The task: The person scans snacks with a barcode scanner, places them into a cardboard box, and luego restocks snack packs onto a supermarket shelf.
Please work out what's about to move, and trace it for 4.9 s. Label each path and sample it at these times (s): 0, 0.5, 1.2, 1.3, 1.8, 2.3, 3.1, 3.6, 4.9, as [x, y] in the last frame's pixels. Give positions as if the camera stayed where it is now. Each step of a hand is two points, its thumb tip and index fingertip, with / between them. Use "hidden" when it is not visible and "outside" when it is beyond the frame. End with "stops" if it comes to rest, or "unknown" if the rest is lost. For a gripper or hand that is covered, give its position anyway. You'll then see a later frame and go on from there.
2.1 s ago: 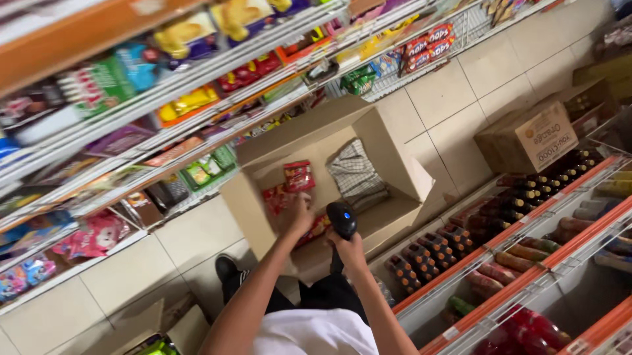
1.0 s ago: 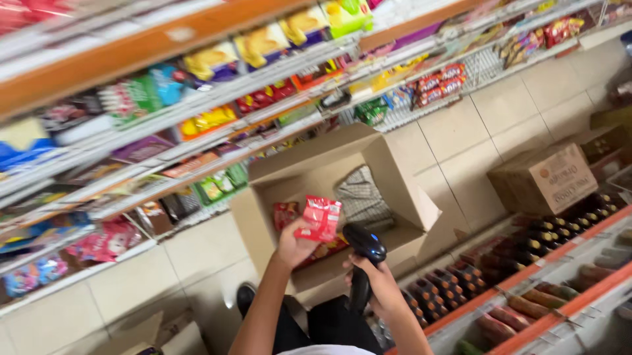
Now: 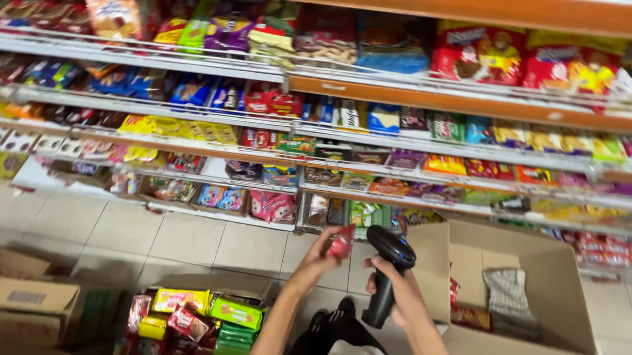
black barcode scanner: [387, 264] [378, 239] [305, 163] [300, 157] [308, 160] [362, 199] [474, 344] [474, 351] [398, 244]
small red snack pack: [340, 243] [349, 243] [269, 129] [268, 116] hidden hidden hidden hidden hidden
small red snack pack: [447, 260] [447, 260] [447, 260] [447, 260] [447, 260] [447, 260] [447, 260] [437, 265] [384, 203]
left hand: [338, 261]/[346, 228] [347, 268]/[339, 221] [263, 139]/[264, 135] [261, 122]/[259, 120] [267, 103]/[260, 95] [303, 168]/[298, 154] [430, 298]/[432, 292] [433, 272]/[425, 264] [363, 231]/[366, 223]
right hand: [378, 262]/[376, 257] [362, 246]/[367, 236] [287, 166]/[296, 163] [284, 160]/[292, 158] [292, 161]/[300, 160] [349, 198]/[350, 196] [463, 337]/[461, 336] [462, 344]/[460, 346] [387, 237]/[388, 236]

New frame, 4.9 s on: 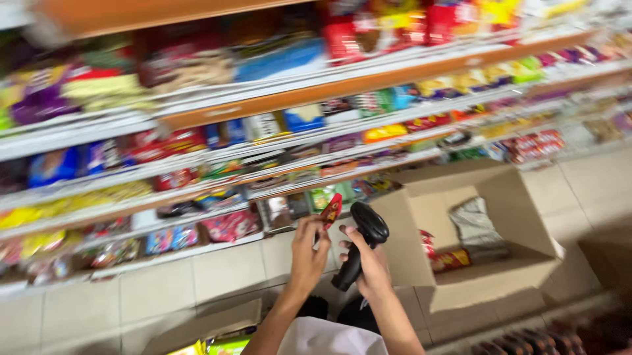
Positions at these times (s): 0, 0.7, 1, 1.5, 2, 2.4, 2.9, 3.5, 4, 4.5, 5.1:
black barcode scanner: [363, 235] [267, 219] [291, 222] [336, 223] [387, 244] [457, 284] [473, 287] [481, 271] [415, 266] [304, 253] [264, 266]
small red snack pack: [331, 211] [226, 225] [192, 150] hidden hidden hidden hidden hidden hidden hidden hidden
small red snack pack: [427, 244] [427, 244] [427, 244] [427, 244] [427, 244] [427, 244] [407, 243] [441, 238] [370, 235] [270, 261] [225, 282]
left hand: [324, 237]/[324, 227] [221, 229]/[221, 222] [204, 152]/[204, 149] [209, 161]/[189, 142] [322, 209]/[319, 194] [425, 252]/[425, 245] [413, 251]/[400, 236] [430, 233]/[443, 237] [357, 240]/[376, 223] [262, 286]/[267, 246] [216, 303]/[205, 265]
right hand: [350, 233]/[351, 228] [252, 226]/[256, 218] [276, 225]/[283, 218] [322, 225]/[323, 224] [376, 245]/[376, 244] [445, 279]/[443, 279] [464, 284]/[460, 284] [474, 268]/[466, 269] [404, 268]/[402, 269] [284, 263]/[292, 259] [250, 281]/[254, 270]

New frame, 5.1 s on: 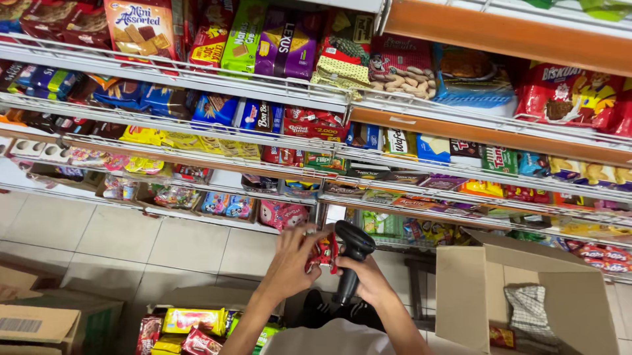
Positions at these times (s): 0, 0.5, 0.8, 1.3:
black barcode scanner: [353, 251] [364, 238] [370, 217] [371, 234]
small red snack pack: [323, 252] [324, 237] [323, 215] [304, 122]
left hand: [315, 268]/[322, 231] [307, 244]/[310, 246] [303, 217]/[306, 220] [305, 126]/[295, 116]
right hand: [337, 260]/[341, 252] [347, 246]/[353, 237] [349, 226]/[358, 217] [355, 237]/[361, 231]

